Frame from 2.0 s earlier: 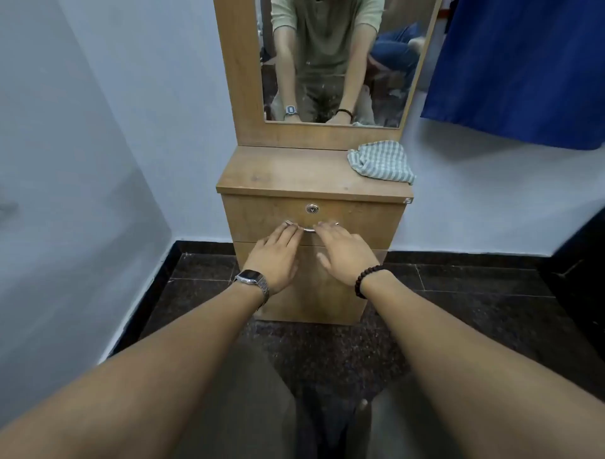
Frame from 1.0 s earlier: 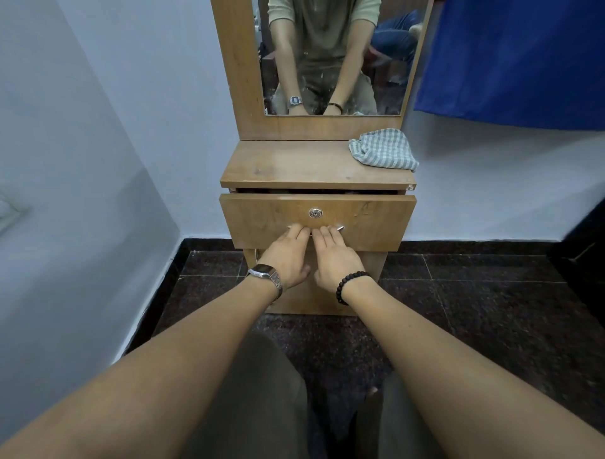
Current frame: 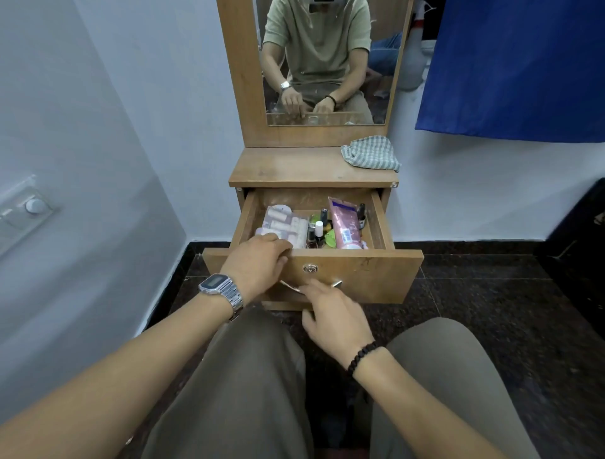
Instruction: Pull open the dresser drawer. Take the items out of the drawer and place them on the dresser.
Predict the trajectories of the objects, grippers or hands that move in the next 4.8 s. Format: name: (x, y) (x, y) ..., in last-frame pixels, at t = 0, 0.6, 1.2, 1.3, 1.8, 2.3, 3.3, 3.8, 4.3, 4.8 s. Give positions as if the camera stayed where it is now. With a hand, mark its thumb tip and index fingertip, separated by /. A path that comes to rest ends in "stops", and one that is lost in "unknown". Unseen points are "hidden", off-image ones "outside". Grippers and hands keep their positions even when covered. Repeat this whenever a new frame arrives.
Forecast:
wooden drawer with metal handle: (311, 269) (309, 284) stops
pink lotion tube: (345, 225) (345, 225) (345, 225) (345, 225) (341, 227) (345, 221) (358, 199) (357, 199) (355, 198) (354, 195)
clear flat plastic case: (285, 228) (285, 228) (285, 228) (285, 228) (285, 228) (285, 228) (295, 239) (296, 243) (296, 239) (279, 205)
left hand: (286, 254)/(292, 243) (286, 275)/(290, 267) (289, 264)/(288, 270) (292, 263)/(285, 276) (291, 260)/(275, 281) (292, 258)/(280, 281) (279, 259)/(266, 234) (290, 263)/(268, 230) (289, 240)/(275, 222) (267, 203)/(254, 180)
right hand: (305, 307)/(298, 281) (311, 275)/(323, 277) (306, 269)/(329, 280) (304, 268)/(337, 283) (338, 226)/(352, 223) (336, 259)/(360, 233) (331, 239)/(352, 215) (329, 240)/(350, 214) stops

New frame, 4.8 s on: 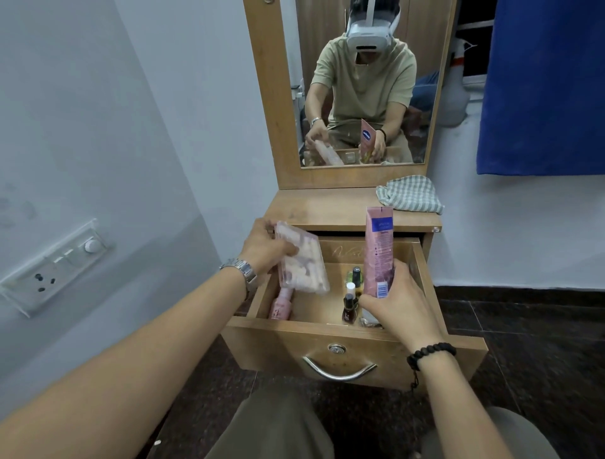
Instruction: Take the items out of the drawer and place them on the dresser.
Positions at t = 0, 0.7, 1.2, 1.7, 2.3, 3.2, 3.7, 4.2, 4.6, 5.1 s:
pink lotion tube: (378, 257) (378, 257) (375, 257) (377, 257) (376, 252) (374, 254) (371, 251) (344, 242) (326, 192) (315, 185)
clear flat plastic case: (301, 257) (295, 220) (295, 217) (293, 208) (296, 201) (299, 195) (296, 199) stops
left hand: (293, 250)/(281, 226) (292, 226)/(269, 215) (300, 227)/(278, 216) (288, 220)/(270, 213) (292, 207)/(273, 207) (292, 204)/(278, 207) (305, 207)/(299, 192) (345, 271)/(340, 240) (318, 222)/(312, 187) (301, 199)/(305, 180)
right hand: (357, 296)/(379, 267) (359, 295)/(379, 262) (355, 294)/(378, 257) (356, 292)/(378, 258) (356, 287)/(376, 256) (355, 289)/(370, 258) (353, 286)/(373, 250) (323, 285)/(348, 247) (337, 281)/(355, 241) (354, 271)/(367, 239)

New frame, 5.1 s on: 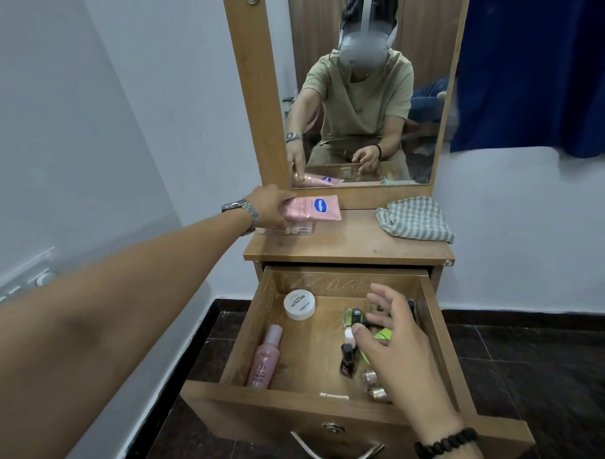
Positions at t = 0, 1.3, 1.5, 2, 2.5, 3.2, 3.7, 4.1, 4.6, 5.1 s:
pink lotion tube: (307, 208) (289, 208) stops
small pink bottle with lilac cap: (265, 359) (265, 359) (265, 359) (265, 359) (271, 352) (279, 344) (287, 319) (274, 273) (274, 243) (274, 237)
left hand: (291, 224)/(296, 202) (279, 312)/(289, 282) (272, 335)/(278, 305) (248, 340)/(260, 310) (244, 336)/(263, 310) (261, 338)/(264, 310) (285, 341)/(284, 303) (263, 286)/(255, 257) (264, 248)/(252, 231) (264, 242)/(251, 227)
right hand: (354, 323)/(370, 282) (366, 327)/(368, 289) (370, 329)/(371, 290) (328, 356)/(312, 330) (260, 379)/(264, 344) (271, 343)/(277, 328) (301, 304)/(304, 303) (306, 273)/(311, 264) (301, 243)/(304, 235) (305, 242)/(304, 231)

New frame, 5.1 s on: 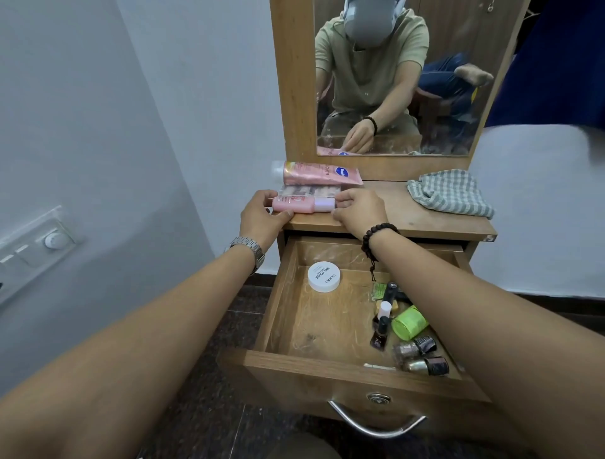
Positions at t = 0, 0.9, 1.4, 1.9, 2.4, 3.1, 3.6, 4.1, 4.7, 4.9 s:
yellow nail polish with black cap: hidden (396, 302) (395, 300) (393, 252) (390, 181) (374, 176) stops
left hand: (292, 209)/(277, 193) (360, 299)/(366, 284) (361, 317)/(364, 295) (358, 319)/(360, 313) (360, 318)/(363, 308) (362, 319)/(363, 306) (362, 325)/(361, 322) (354, 322)/(355, 324) stops
right hand: (336, 210)/(334, 199) (409, 249)/(398, 238) (411, 289)/(380, 288) (403, 230)/(398, 232) (385, 154)/(394, 168) (369, 155)/(378, 163) (402, 224)/(402, 228) (452, 275)/(436, 274) (451, 278)/(446, 282) (426, 279)/(419, 282)

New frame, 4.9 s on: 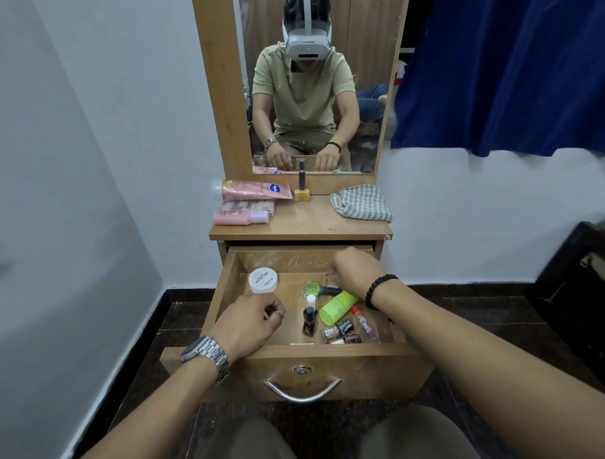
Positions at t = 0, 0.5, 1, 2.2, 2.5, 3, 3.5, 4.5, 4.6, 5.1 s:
green nail polish with black cap: (315, 289) (313, 289) (311, 279) (283, 200) (283, 205) stops
beige nail polish with black cap: (332, 280) (332, 280) (332, 280) (332, 280) (332, 280) (332, 280) (325, 267) (307, 235) (305, 234) (281, 212)
left hand: (283, 310)/(285, 312) (281, 311)/(283, 315) (279, 305)/(283, 307) (288, 192)/(281, 184) (289, 197)/(281, 189) (293, 191)/(290, 183) (297, 259)/(302, 259) (297, 239)/(296, 224) (300, 236)/(297, 219) (283, 204)/(279, 187)
right hand: (342, 272)/(338, 275) (332, 286)/(328, 283) (322, 274)/(332, 282) (330, 228)/(324, 229) (333, 232)/(327, 233) (337, 246)/(328, 243) (335, 264)/(325, 265) (318, 226)/(312, 229) (318, 226)/(307, 230) (325, 239)/(323, 241)

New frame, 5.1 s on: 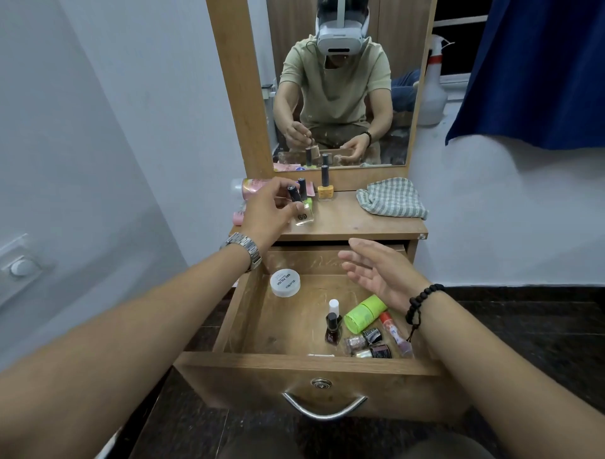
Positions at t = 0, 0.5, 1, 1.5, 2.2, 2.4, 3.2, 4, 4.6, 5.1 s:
dark nail polish with black cap: (332, 330) (332, 330) (332, 330) (332, 330) (317, 314) (301, 264) (283, 218) stops
dark nail polish with white cap: (335, 309) (335, 309) (335, 309) (335, 309) (333, 315) (332, 316) (332, 315) (328, 299) (264, 234) (240, 215)
left hand: (302, 204)/(298, 185) (304, 206)/(300, 187) (296, 201)/(294, 169) (333, 306)/(328, 273) (319, 306)/(321, 280) (302, 259)/(304, 237) (284, 211)/(282, 193) (318, 312)/(323, 276) (274, 250)/(269, 238) (250, 227)/(239, 217)
right hand: (349, 241)/(347, 243) (352, 248)/(350, 246) (354, 250)/(350, 246) (349, 283)/(335, 273) (343, 311)/(327, 306) (338, 313)/(324, 307) (337, 313)/(324, 306) (334, 295)/(325, 286) (329, 288)/(322, 278) (328, 292)/(321, 282)

